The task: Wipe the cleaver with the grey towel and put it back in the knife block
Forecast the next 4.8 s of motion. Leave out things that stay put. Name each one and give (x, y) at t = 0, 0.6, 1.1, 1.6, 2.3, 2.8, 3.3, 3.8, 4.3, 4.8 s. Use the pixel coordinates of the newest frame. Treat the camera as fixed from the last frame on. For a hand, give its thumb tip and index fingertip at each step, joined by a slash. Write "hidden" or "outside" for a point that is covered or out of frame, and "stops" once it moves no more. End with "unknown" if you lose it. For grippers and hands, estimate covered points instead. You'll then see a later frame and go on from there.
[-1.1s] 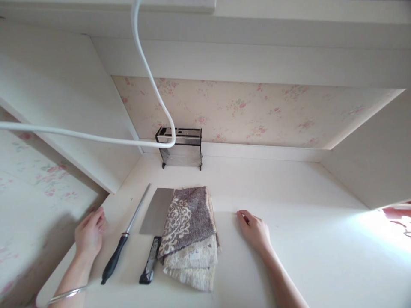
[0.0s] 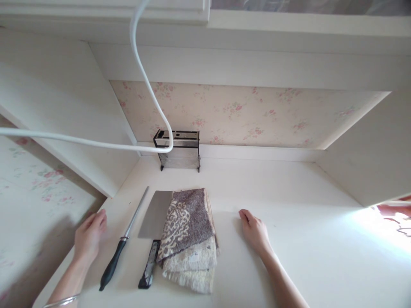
metal knife block with black frame: (179, 151) (179, 151) (179, 150) (209, 153) (223, 152) stops
grey patterned towel: (188, 235) (188, 235) (188, 235) (188, 235) (188, 235) (188, 235) (187, 235) (193, 236) (194, 239) (201, 248)
left hand: (106, 210)/(103, 222) (153, 145)/(153, 144) (159, 139)/(161, 141) (186, 143)/(193, 143) (200, 140)/(206, 141) (188, 162)/(192, 162) (166, 259)/(167, 247) (193, 259)/(198, 245) (193, 265)/(199, 261) (189, 281)/(197, 280)
right hand: (243, 213)/(239, 213) (202, 169)/(206, 158) (189, 157)/(193, 141) (227, 163)/(228, 145) (239, 160)/(241, 145) (234, 181)/(234, 175) (206, 221)/(208, 221) (214, 231)/(218, 229) (231, 249)/(228, 241) (212, 246)/(205, 240)

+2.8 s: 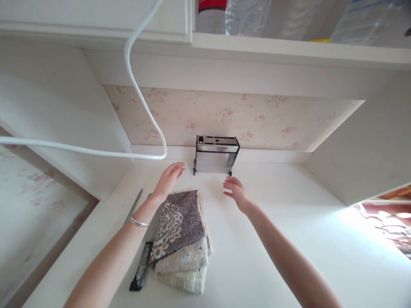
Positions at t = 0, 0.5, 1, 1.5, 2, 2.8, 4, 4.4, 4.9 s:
grey patterned towel: (182, 235) (179, 237) (185, 238) (186, 241) (192, 250) (221, 238) (236, 208) (212, 215) (230, 232)
steel cleaver with black handle: (147, 243) (147, 243) (147, 243) (147, 243) (147, 243) (139, 236) (176, 231) (178, 234) (198, 219)
left hand: (180, 165)/(185, 165) (158, 261)/(159, 250) (185, 260)/(190, 246) (184, 266)/(190, 262) (179, 282)/(187, 280) (152, 266)/(149, 259) (186, 270)/(184, 255) (205, 275)/(200, 267) (212, 279)/(210, 257)
right hand: (225, 184)/(226, 178) (198, 223)/(200, 223) (205, 232)/(209, 230) (221, 250)/(219, 242) (202, 246)/(196, 241) (231, 235)/(229, 230) (227, 219)/(238, 204) (217, 250)/(218, 217) (229, 222)/(223, 227)

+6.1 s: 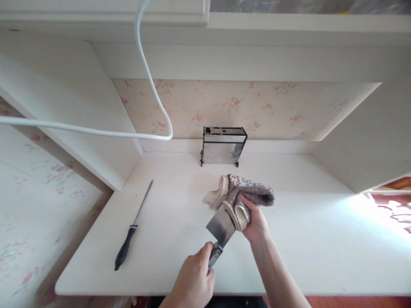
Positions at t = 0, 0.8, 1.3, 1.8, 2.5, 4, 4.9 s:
grey patterned towel: (240, 197) (236, 215) (214, 223) (243, 197) (262, 203) (276, 200) (244, 205)
steel cleaver with black handle: (221, 228) (203, 216) (216, 196) (224, 241) (208, 211) (201, 214) (212, 226)
left hand: (207, 270)/(217, 253) (182, 298)/(192, 273) (199, 249)/(206, 264) (205, 252)/(207, 277) (195, 240)/(190, 252) (183, 249)/(185, 243) (191, 243)/(203, 253)
right hand: (238, 197)/(238, 194) (245, 219)/(235, 219) (212, 228)/(214, 214) (242, 198)/(245, 186) (278, 203)/(265, 201) (268, 199)/(270, 194) (233, 209)/(235, 202)

